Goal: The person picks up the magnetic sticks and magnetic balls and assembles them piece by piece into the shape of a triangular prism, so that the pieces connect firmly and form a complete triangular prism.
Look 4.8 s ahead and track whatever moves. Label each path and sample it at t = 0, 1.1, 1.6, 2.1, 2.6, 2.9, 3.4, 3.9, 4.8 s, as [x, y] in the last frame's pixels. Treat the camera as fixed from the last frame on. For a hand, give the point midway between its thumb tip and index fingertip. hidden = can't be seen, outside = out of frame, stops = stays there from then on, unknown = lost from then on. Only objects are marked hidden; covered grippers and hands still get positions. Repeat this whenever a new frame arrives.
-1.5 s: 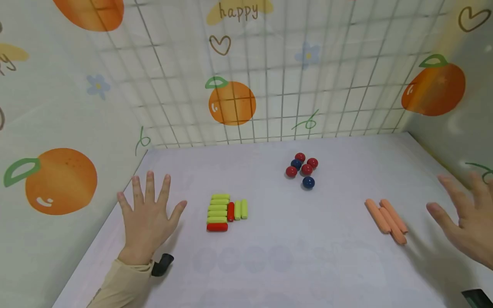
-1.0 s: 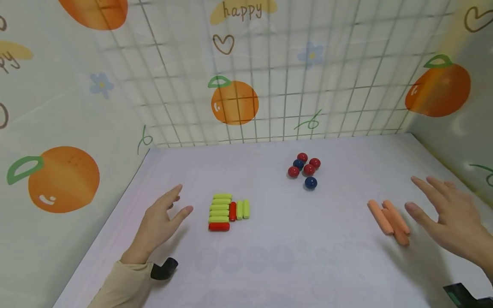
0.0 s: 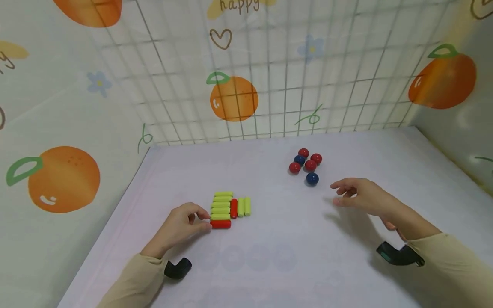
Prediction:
red magnetic stick: [220, 224] [223, 227] [241, 238] [266, 242] [275, 239] [278, 238] stops
blue magnetic ball: [312, 179] [312, 179] [312, 179] [312, 179] [313, 178] [313, 178] [312, 187] [305, 221] [297, 228]
left hand: [209, 223] [216, 227] [233, 240] [257, 244] [266, 242] [270, 241] [271, 239] [273, 239] [273, 244]
right hand: [328, 195] [316, 179] [314, 179] [314, 180] [311, 180] [311, 180] [308, 190] [301, 224] [295, 233]

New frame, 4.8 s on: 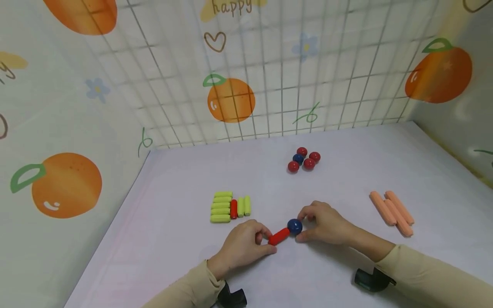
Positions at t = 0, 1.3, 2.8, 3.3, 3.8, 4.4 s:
red magnetic stick: [279, 236] [293, 241] [289, 235] [289, 236] [289, 234] [289, 232]
blue magnetic ball: [294, 227] [277, 228] [270, 232] stops
red magnetic ball: [309, 164] [309, 164] [308, 164] [308, 167] [307, 172] [309, 212]
left hand: [272, 243] [277, 229] [269, 235] stops
right hand: [294, 231] [289, 232] [306, 164] [305, 168] [305, 173] [305, 213]

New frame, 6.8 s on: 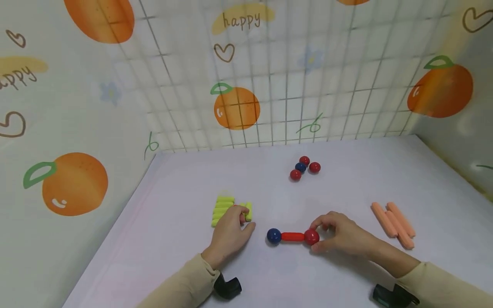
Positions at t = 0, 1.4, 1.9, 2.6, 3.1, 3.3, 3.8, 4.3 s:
yellow-green magnetic stick: [249, 211] [265, 213] [280, 216] [283, 218] [283, 219] [280, 221] stops
left hand: [250, 216] [262, 220] [274, 222] [278, 225] [277, 227] [276, 230] stops
right hand: [307, 238] [306, 236] [305, 237] [304, 236] [304, 236] [304, 234] [303, 232] [315, 200]

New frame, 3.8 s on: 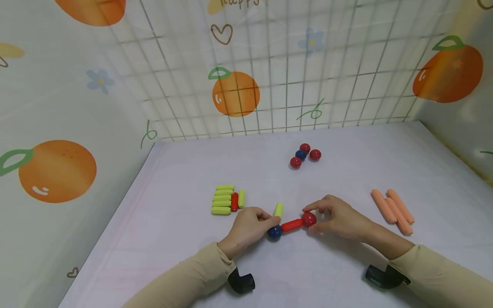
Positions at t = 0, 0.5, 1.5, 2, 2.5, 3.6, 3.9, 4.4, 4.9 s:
red magnetic ball: [315, 155] [315, 155] [314, 153] [316, 155] [312, 166] [288, 196] stops
right hand: [302, 220] [315, 188] [315, 155] [314, 158] [308, 168] [284, 200] stops

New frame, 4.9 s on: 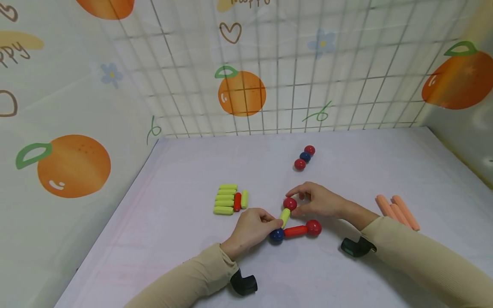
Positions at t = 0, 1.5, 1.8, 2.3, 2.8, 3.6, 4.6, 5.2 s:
red magnetic stick: [296, 231] [307, 217] [302, 212] [309, 212] stops
blue magnetic ball: [277, 235] [305, 233] [309, 228] [313, 227] stops
red magnetic ball: [313, 228] [307, 201] [295, 199] [300, 199] stops
red magnetic ball: [290, 204] [277, 208] [273, 215] [278, 219] stops
yellow-green magnetic stick: [284, 218] [292, 221] [292, 223] [299, 225] stops
yellow-green magnetic stick: [245, 199] [245, 199] [245, 199] [245, 199] [247, 199] [259, 202] [287, 201] [285, 204]
left hand: [278, 224] [278, 209] [275, 215] [247, 206] [245, 205] [252, 207] [280, 208] [281, 214]
right hand: [287, 205] [308, 213] [306, 234] [310, 231] stops

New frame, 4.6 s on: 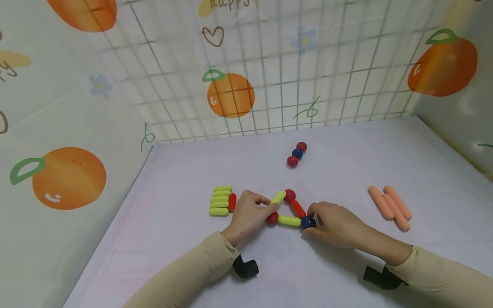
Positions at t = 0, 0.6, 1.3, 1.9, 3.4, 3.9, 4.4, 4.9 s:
yellow-green magnetic stick: [219, 211] [219, 211] [219, 211] [219, 211] [219, 211] [219, 211] [222, 213] [245, 213]
left hand: [273, 205] [274, 211] [273, 216] [274, 214] [222, 208] [213, 214] [217, 218] [241, 216]
right hand: [304, 228] [303, 228] [303, 228] [303, 225] [300, 217] stops

